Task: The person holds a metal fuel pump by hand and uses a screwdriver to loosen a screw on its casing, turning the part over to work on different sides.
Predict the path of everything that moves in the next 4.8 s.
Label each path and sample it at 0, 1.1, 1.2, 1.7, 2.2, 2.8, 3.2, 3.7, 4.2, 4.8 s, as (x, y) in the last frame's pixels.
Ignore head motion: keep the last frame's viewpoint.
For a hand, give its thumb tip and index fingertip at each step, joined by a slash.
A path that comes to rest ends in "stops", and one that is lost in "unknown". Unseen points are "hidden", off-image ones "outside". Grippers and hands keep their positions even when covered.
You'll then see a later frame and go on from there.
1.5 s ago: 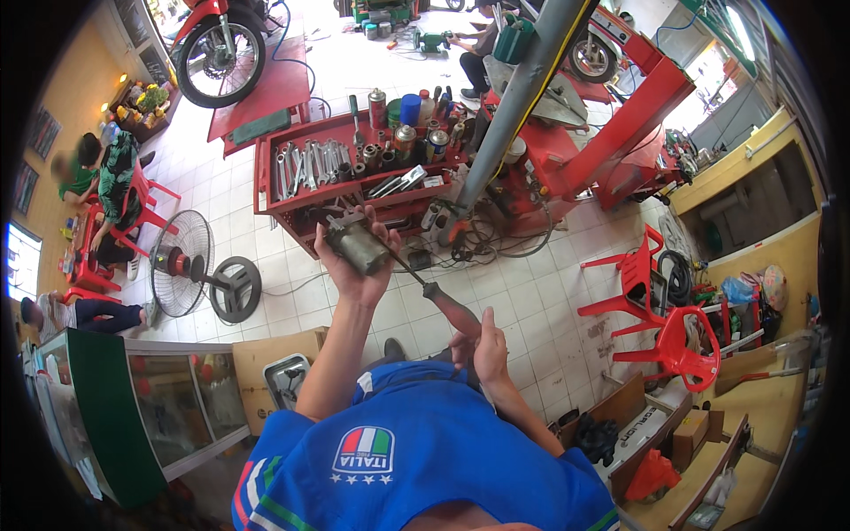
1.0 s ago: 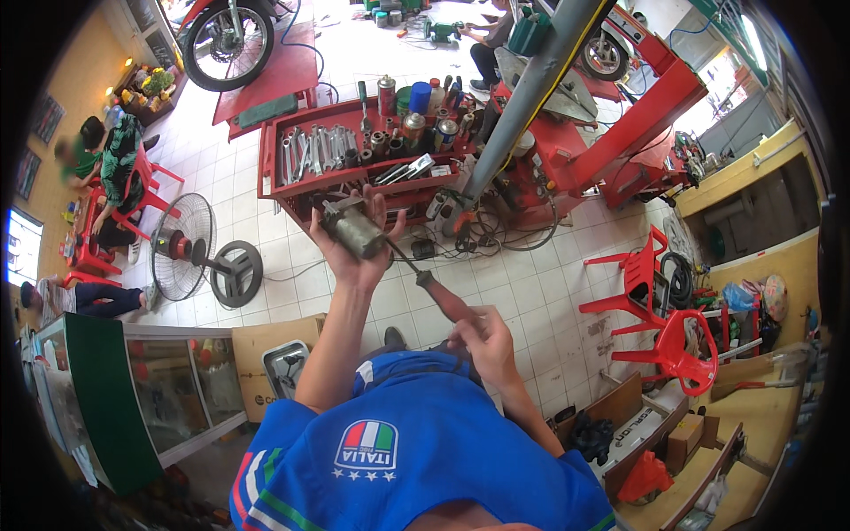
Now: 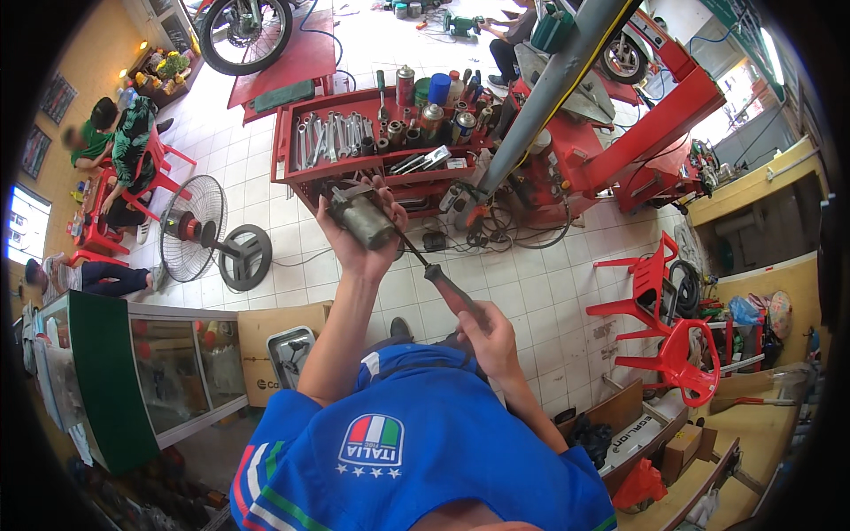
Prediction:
metal fuel pump: (361, 216) (374, 222) (372, 222) (352, 225) (360, 223) (366, 220) (370, 222) (369, 236) (367, 233) (359, 230)
red-handled screwdriver: (434, 275) (434, 287) (441, 288) (467, 276) (430, 291) (433, 290) (434, 292) (427, 295) (428, 286) (420, 285)
left hand: (322, 198)/(368, 178) (335, 198)/(382, 183) (330, 199)/(378, 185) (297, 216)/(350, 190) (310, 200)/(353, 191) (320, 198)/(362, 192) (330, 200)/(362, 193) (359, 208)/(342, 207) (354, 205)/(336, 204) (349, 204)/(335, 203)
right hand: (462, 315)/(467, 305) (446, 324)/(458, 309) (453, 321)/(458, 315) (478, 313)/(468, 311) (447, 327)/(451, 312) (450, 326)/(455, 313) (448, 329)/(457, 312) (452, 335)/(464, 315) (463, 318)/(464, 308) (464, 317)/(456, 321)

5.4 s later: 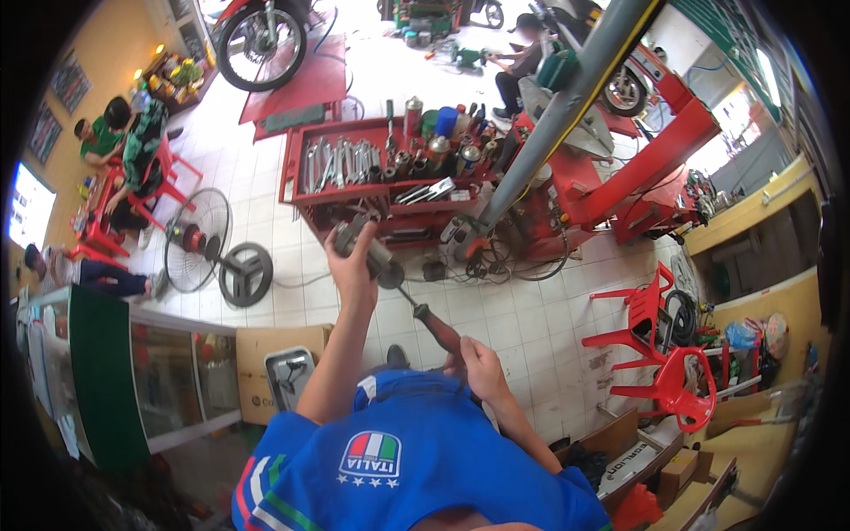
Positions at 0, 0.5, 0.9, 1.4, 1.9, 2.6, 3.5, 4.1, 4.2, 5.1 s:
metal fuel pump: (373, 255) (362, 246) (364, 257) (367, 253) (376, 273) (357, 309) (264, 383) (259, 416) (258, 412) (242, 343)
red-handled screwdriver: (422, 312) (430, 313) (434, 315) (443, 304) (462, 295) (439, 315) (344, 355) (312, 377) (316, 374) (306, 296)
left hand: (366, 226)/(344, 223) (378, 232)/(346, 228) (375, 237)/(347, 235) (376, 236)/(343, 240) (385, 250)/(346, 260) (330, 306)/(328, 295) (261, 371)/(245, 370) (248, 408)/(242, 404) (248, 406)/(242, 401) (233, 329)/(224, 334)
right hand: (457, 343)/(451, 344) (462, 342)/(455, 342) (469, 341)/(462, 337) (481, 325)/(474, 317) (505, 304)/(492, 305) (486, 327)/(475, 309) (379, 349)/(374, 342) (342, 362)/(339, 356) (347, 355)/(350, 361) (341, 268)/(337, 273)

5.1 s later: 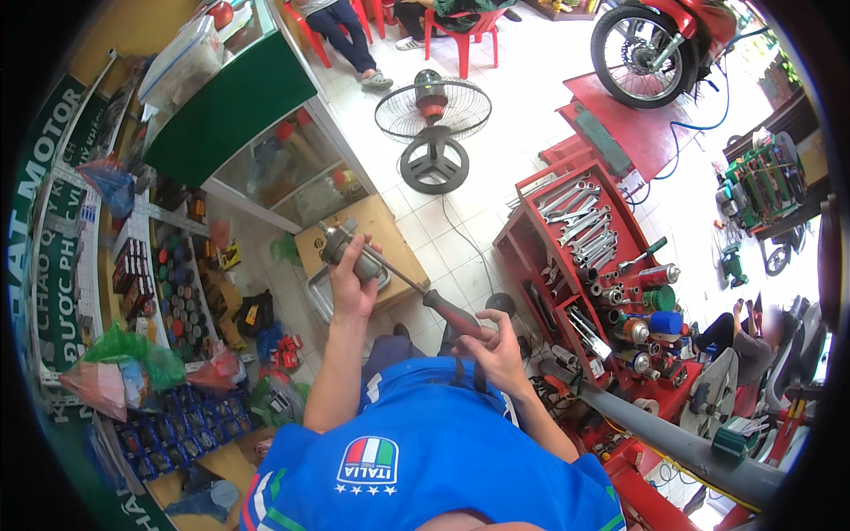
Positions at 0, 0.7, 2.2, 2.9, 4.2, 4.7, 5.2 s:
left hand: (357, 240)/(350, 225) (363, 242)/(346, 227) (349, 248)/(344, 240) stops
right hand: (475, 327)/(470, 318) (478, 325)/(475, 312) (479, 311)/(469, 311) (471, 323)/(471, 300) (475, 320)/(474, 311) (471, 317)/(467, 307) (456, 333)/(454, 320)

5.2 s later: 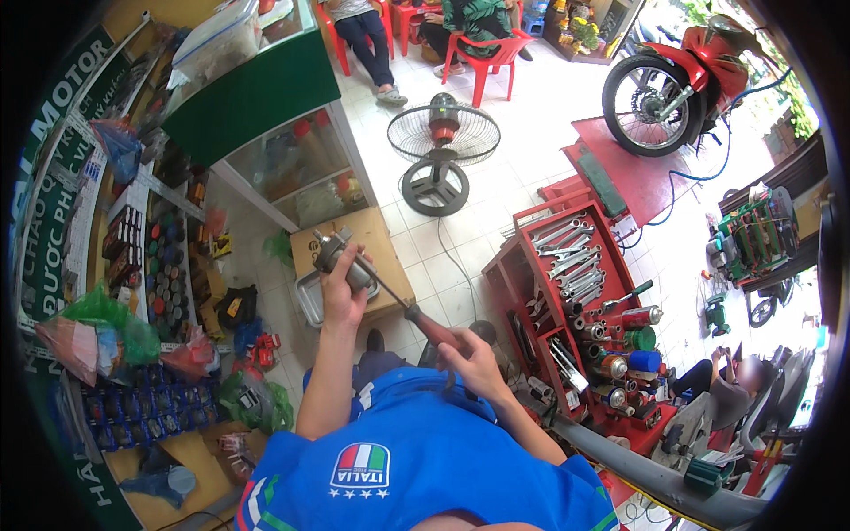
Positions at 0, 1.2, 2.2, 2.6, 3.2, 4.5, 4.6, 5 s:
metal fuel pump: (344, 262) (304, 321) (335, 304) (341, 282) (335, 264) (338, 252) stops
red-handled screwdriver: (413, 313) (368, 334) (401, 354) (376, 338) (354, 316) (348, 311) (348, 310) (339, 309)
left hand: (350, 249)/(345, 240) (278, 304)/(304, 303) (331, 279)/(349, 286) (330, 254)/(354, 266) (333, 240)/(344, 248) (345, 233)/(348, 236) stops
right hand: (442, 346)/(441, 334) (389, 351)/(387, 361) (416, 382)/(410, 383) (389, 368)/(388, 367) (353, 348)/(363, 345) (342, 339)/(363, 323) (352, 339)/(361, 322) (327, 341)/(355, 326)

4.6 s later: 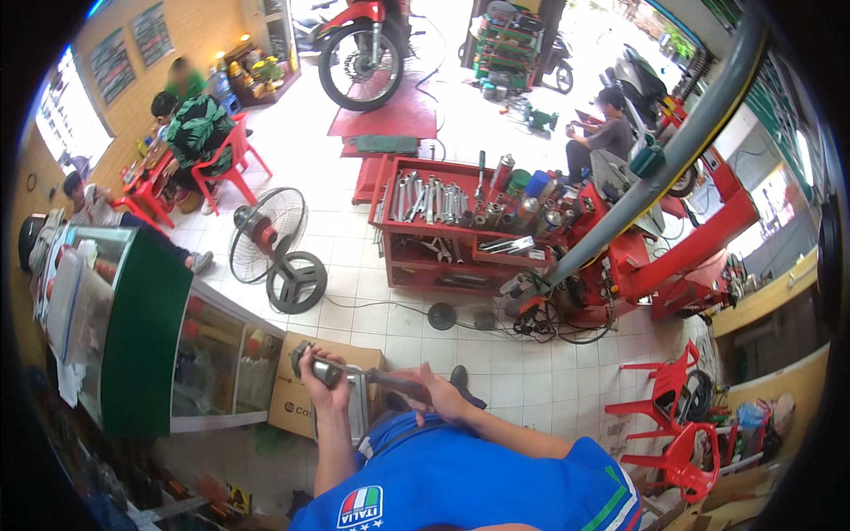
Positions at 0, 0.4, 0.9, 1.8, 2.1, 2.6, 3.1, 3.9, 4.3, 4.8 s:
metal fuel pump: (317, 366) (319, 366) (318, 372) (349, 330) (365, 296) (383, 276) (375, 263) (312, 241) (284, 230) (256, 203)
red-handled screwdriver: (379, 378) (377, 379) (376, 385) (409, 332) (431, 298) (449, 282) (444, 267) (379, 229) (345, 215) (312, 194)
left hand: (307, 351)/(311, 350) (309, 352)/(313, 351) (309, 357)/(313, 356) (345, 315)/(345, 316) (361, 282)/(363, 282) (382, 262)/(383, 263) (377, 250)/(375, 253) (303, 227)/(309, 230) (275, 220)/(280, 221) (247, 194)/(251, 197)
right hand: (407, 385)/(394, 375) (400, 404)/(398, 372) (407, 394)/(404, 377) (442, 326)/(427, 324) (461, 296)/(450, 288) (475, 284)/(468, 271) (475, 262)/(464, 257) (402, 202)/(392, 219) (363, 191)/(356, 201) (331, 175)/(324, 184)

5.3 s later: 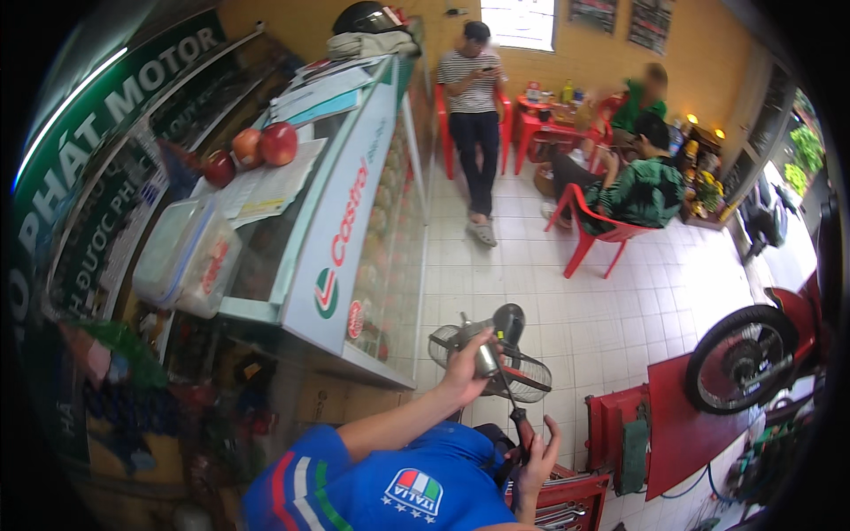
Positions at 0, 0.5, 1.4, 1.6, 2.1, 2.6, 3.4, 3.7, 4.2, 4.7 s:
metal fuel pump: (478, 349) (511, 319) (640, 296) (647, 287) (628, 258) (602, 199) (589, 193) stops
red-handled screwdriver: (518, 414) (563, 369) (664, 349) (675, 339) (662, 298) (640, 229) (629, 217) (629, 215) (628, 210) (637, 207)
left hand: (486, 335)/(490, 338) (511, 300)/(516, 305) (646, 281)/(643, 284) (653, 275)/(649, 278) (630, 245)/(628, 249) (602, 189)/(601, 194) (586, 181)/(588, 187) (584, 181)/(587, 187) stops
right hand: (544, 435)/(544, 420) (586, 383)/(587, 370) (689, 359)/(678, 353) (690, 352)/(687, 344) (678, 308)/(674, 302) (658, 234)/(651, 234) (644, 222)/(640, 221) (645, 221)/(641, 217) (643, 217)/(640, 210) (647, 215)/(643, 208)

